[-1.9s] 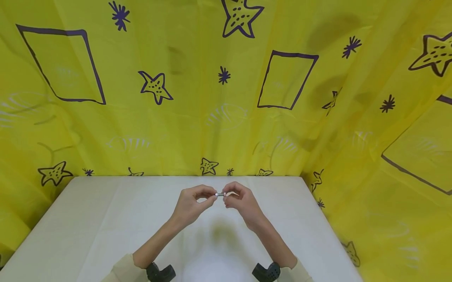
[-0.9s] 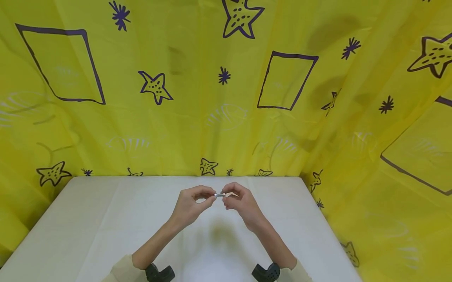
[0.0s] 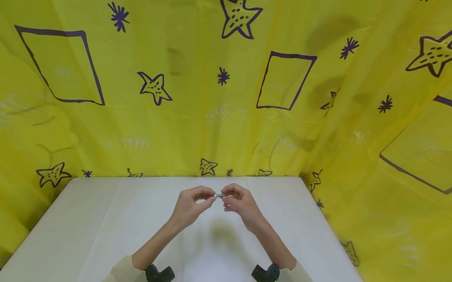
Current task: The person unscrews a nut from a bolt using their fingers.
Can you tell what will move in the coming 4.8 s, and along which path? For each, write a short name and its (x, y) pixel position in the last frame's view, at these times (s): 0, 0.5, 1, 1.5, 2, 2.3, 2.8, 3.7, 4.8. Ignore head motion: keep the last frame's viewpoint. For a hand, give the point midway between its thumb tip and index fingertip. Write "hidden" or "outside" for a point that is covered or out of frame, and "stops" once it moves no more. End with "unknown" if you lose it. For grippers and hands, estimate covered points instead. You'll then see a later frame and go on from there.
silver bolt: (218, 195) (218, 195) (217, 195) (215, 196) (215, 195) (216, 195) (214, 197) (207, 210) (205, 222)
small silver nut: (223, 196) (223, 196) (222, 195) (221, 196) (220, 196) (222, 195) (221, 197) (221, 211) (221, 219)
left hand: (218, 198) (218, 198) (217, 197) (216, 197) (215, 198) (215, 198) (214, 199) (207, 212) (205, 222)
right hand: (226, 196) (225, 196) (224, 195) (223, 197) (222, 196) (223, 197) (223, 199) (223, 213) (224, 221)

